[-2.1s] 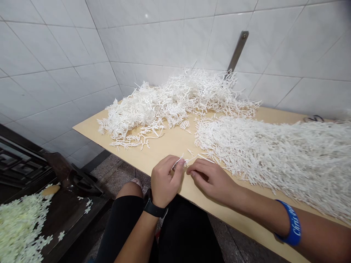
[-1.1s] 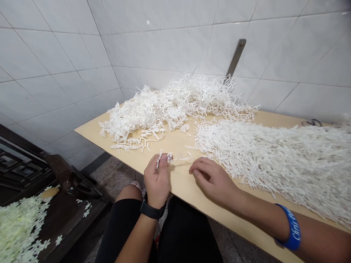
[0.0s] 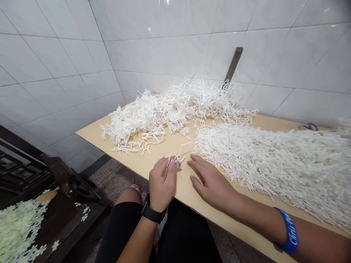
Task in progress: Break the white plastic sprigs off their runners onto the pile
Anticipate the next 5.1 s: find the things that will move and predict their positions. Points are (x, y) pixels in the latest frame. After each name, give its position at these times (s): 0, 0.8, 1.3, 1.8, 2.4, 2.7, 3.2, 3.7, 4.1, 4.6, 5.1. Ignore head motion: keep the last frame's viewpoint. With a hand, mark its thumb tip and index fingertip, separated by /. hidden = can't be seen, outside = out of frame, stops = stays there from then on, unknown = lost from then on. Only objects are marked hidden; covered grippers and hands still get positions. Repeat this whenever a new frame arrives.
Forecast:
bunch of white plastic sprigs: (175, 161) (182, 162) (194, 171) (190, 173) (183, 167) (180, 165) (186, 172) (182, 176) (180, 166) (178, 166) (183, 172)
bent white plastic runner: hidden hidden hidden hidden hidden hidden hidden hidden (167, 155) (156, 155) (156, 155)
left hand: (173, 161)/(180, 161) (180, 164)/(187, 158) (194, 176)/(201, 159) (187, 168)/(194, 169) (179, 163)/(182, 173) (179, 162)/(184, 170) (183, 168)/(193, 175) (178, 170)/(189, 179) (179, 166)/(184, 165) (179, 167)/(182, 168) (181, 171)/(184, 173)
right hand: (192, 176)/(187, 164) (193, 178)/(185, 167) (192, 172)/(190, 175) (194, 174)/(201, 186) (201, 171)/(199, 179) (205, 162)/(203, 172) (195, 169)/(193, 177) (192, 176)/(185, 183) (196, 168)/(191, 174) (200, 169)/(191, 165) (190, 178)/(185, 173)

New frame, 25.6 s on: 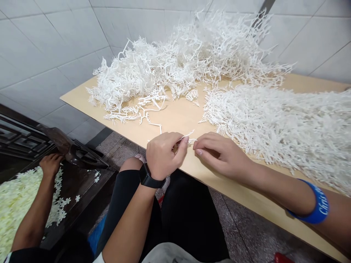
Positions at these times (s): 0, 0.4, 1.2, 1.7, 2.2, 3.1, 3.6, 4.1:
bunch of white plastic sprigs: (190, 140) (189, 139) (187, 140) (189, 142) (196, 146) (184, 139) (194, 148) (195, 153)
left hand: (187, 138)/(184, 145) (185, 138)/(183, 146) (184, 139)/(188, 141) (188, 142)/(188, 145) (190, 147)/(193, 149) (181, 136)/(181, 145) (192, 146)/(190, 151) (191, 144)/(180, 157)
right hand: (198, 151)/(195, 157) (198, 151)/(194, 154) (197, 149)/(185, 144) (191, 157)/(190, 150) (194, 150)/(193, 149) (217, 136)/(204, 129) (190, 153)/(192, 159) (193, 151)/(202, 163)

